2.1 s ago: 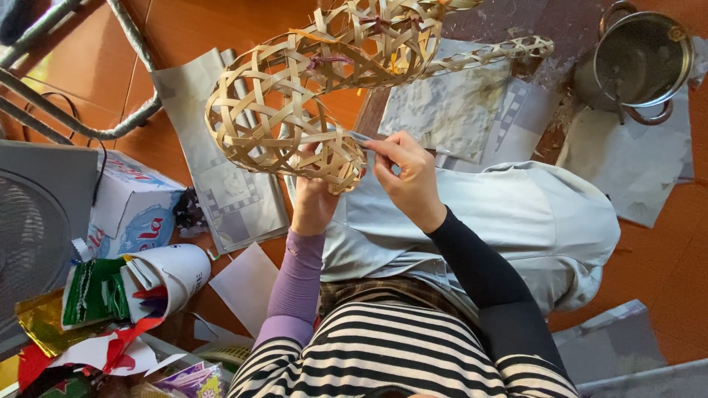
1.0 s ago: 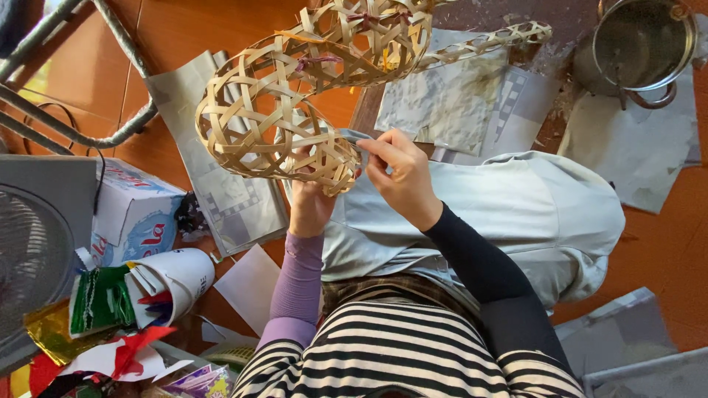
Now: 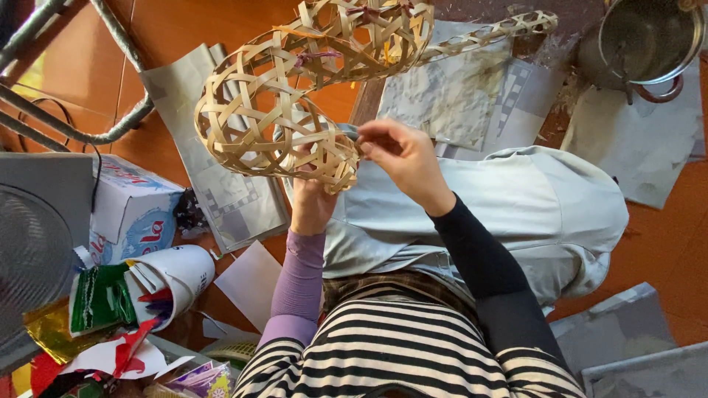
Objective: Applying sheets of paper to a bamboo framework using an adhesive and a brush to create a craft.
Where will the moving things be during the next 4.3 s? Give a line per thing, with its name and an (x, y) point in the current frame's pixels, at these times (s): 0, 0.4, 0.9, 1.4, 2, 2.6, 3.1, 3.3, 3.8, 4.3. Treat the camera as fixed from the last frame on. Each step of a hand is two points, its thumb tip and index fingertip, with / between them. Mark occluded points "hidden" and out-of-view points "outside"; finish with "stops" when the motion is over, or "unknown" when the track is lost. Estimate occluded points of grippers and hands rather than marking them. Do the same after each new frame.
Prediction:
woven bamboo animal frame: (354, 42) (357, 45) (346, 24) outside outside (331, 56) (337, 49) (341, 51) (347, 58) (338, 72)
glue-coated grey paper sheet: (442, 92) (442, 92) (442, 92) (442, 92) (442, 92) (442, 92) (442, 92) (461, 101) (465, 112) (161, 93)
left hand: (317, 174)/(320, 131) (319, 175)/(324, 129) (307, 156)/(315, 112) (284, 142)/(295, 106) (356, 185)/(376, 186) (338, 117)/(324, 98) (341, 98)/(330, 85) (348, 96)/(335, 81) (356, 100)/(346, 87) (394, 133)/(395, 114)
right hand: (365, 148)/(359, 132) (363, 155)/(359, 140) (396, 120)/(389, 115) (416, 43)/(407, 35) outside (427, 67)/(431, 35) (456, 141)/(470, 150) (454, 144)/(462, 147) (484, 126)/(485, 119) (426, 105)/(422, 91)

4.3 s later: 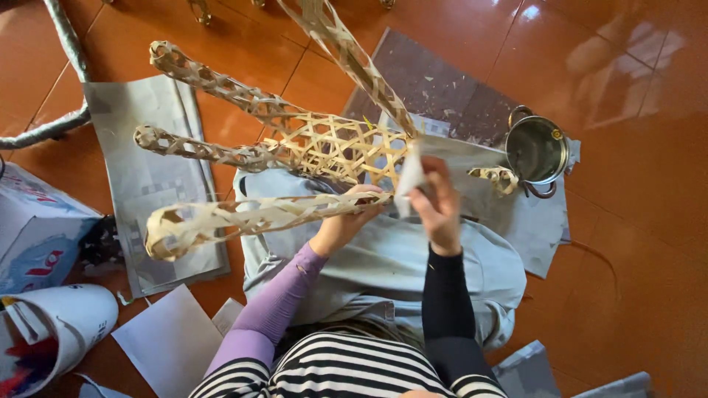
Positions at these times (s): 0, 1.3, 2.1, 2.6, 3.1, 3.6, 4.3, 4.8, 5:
glue-coated grey paper sheet: (442, 171) (361, 203) (559, 187) (482, 192) (494, 192) (484, 194) (443, 180) (472, 152) (469, 162)
left hand: (378, 208)/(380, 193) (383, 150)/(376, 149) (382, 149)/(381, 146) (385, 151)/(382, 146) (409, 139)/(415, 109) (430, 147)/(431, 131) (410, 129)/(395, 146) (417, 178)/(412, 147) (415, 204)/(413, 175)
right hand: (413, 191)/(410, 180) (484, 201)/(480, 201) (498, 201)/(498, 212) (487, 199)/(493, 192) (414, 217)/(437, 166) (411, 214)/(435, 164) (416, 200)/(438, 148) (429, 157)/(453, 115) (422, 153)/(449, 115)

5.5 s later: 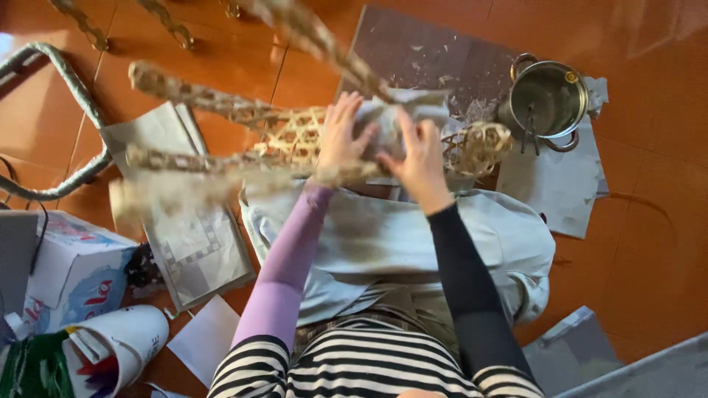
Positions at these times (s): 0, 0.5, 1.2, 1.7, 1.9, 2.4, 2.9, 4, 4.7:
woven bamboo animal frame: (308, 138) (314, 140) (321, 149) (320, 150) (318, 150) (308, 149) (350, 106) (319, 88) (367, 96)
glue-coated grey paper sheet: (387, 127) (398, 178) (393, 188) (393, 187) (391, 197) (394, 178) (363, 76) (338, 64) (364, 75)
left hand: (365, 116)/(354, 91) (405, 154)/(411, 146) (411, 167)/(411, 150) (407, 157)/(401, 152) (406, 165)/(399, 148) (402, 142)/(402, 138) (313, 7)/outside outside (310, 4)/outside
right hand: (378, 157)/(401, 110) (441, 149)/(453, 127) (428, 138)/(429, 146) (432, 165)/(435, 153) (407, 184)/(405, 146) (440, 133)/(441, 113) (359, 184)/(386, 138) (416, 150)/(418, 115) (402, 159)/(411, 155)

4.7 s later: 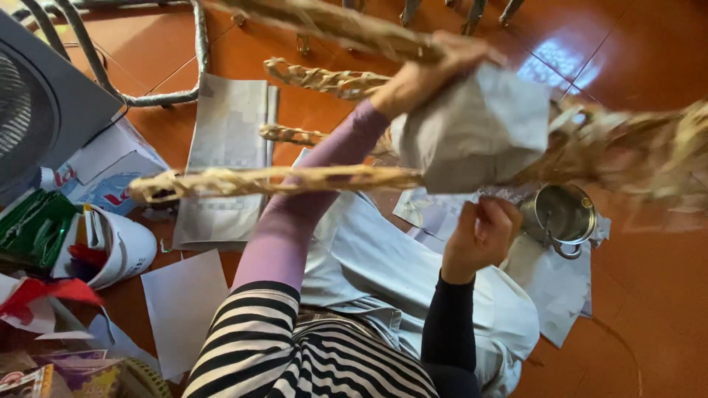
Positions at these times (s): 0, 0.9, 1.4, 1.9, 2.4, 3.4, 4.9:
woven bamboo animal frame: (465, 144) (494, 174) (543, 107) (528, 123) stops
glue-coated grey paper sheet: (476, 127) (475, 88) (511, 59) hidden hidden hidden hidden
grey patterned paper sheet: (429, 210) (429, 210) (429, 210) (429, 210) (507, 187) (470, 196) (457, 198)
pair of thin glue brushes: (600, 240) (600, 240) (600, 240) (600, 240) (600, 240) (570, 228) (438, 222)
left hand: (474, 60)/(490, 66) (447, 93)/(455, 89) (371, 146)/(375, 150) (400, 161)/(398, 171) (411, 205)/(404, 187) (416, 205)/(406, 190) (413, 206)/(414, 206)
right hand: (474, 202)/(484, 203) (461, 321)/(453, 276) (452, 153)/(434, 147) (434, 217)/(431, 220) (407, 229)/(429, 210) (551, 267)/(548, 256) (432, 268)/(440, 254)

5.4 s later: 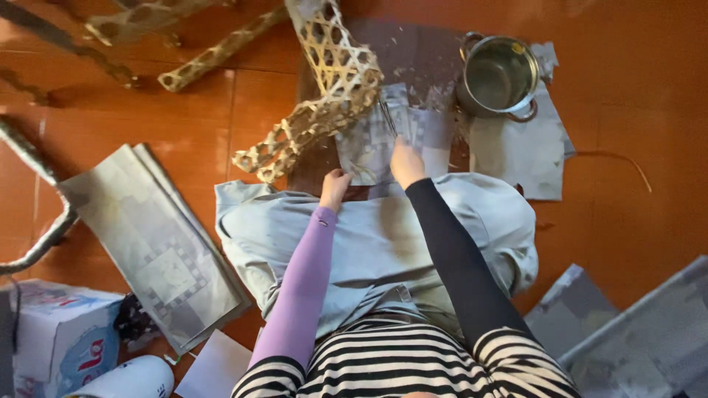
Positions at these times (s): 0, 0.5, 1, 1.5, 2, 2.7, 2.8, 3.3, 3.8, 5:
woven bamboo animal frame: (335, 61) (335, 61) (335, 61) (335, 61) (363, 65) (386, 97) (393, 90) stops
glue-coated grey paper sheet: (304, 9) (304, 9) (304, 9) (304, 9) (333, 28) (346, 66) (353, 57) stops
grey patterned paper sheet: (374, 138) (374, 138) (371, 143) (376, 133) (386, 194) (415, 204) (454, 197) (404, 175) (399, 167) (400, 160)
pair of thin glue brushes: (391, 122) (493, 95) (505, 125) stops
left hand: (352, 172)/(354, 170) (352, 168)/(354, 169) (357, 165)/(359, 168) (238, 156)/(223, 149) (322, 156)/(331, 160) (399, 199)/(404, 177) (395, 190)/(399, 182) (351, 157)/(353, 159) (349, 152)/(352, 154) (358, 157)/(358, 163)
right hand: (401, 148)/(403, 137) (490, 112)/(477, 115) (368, 182)/(363, 156) (413, 148)/(399, 139) (424, 220)/(418, 206) (432, 205)/(433, 198) (504, 168)/(500, 162) (456, 127)/(461, 135) (450, 99)/(464, 108) (416, 148)/(448, 154)

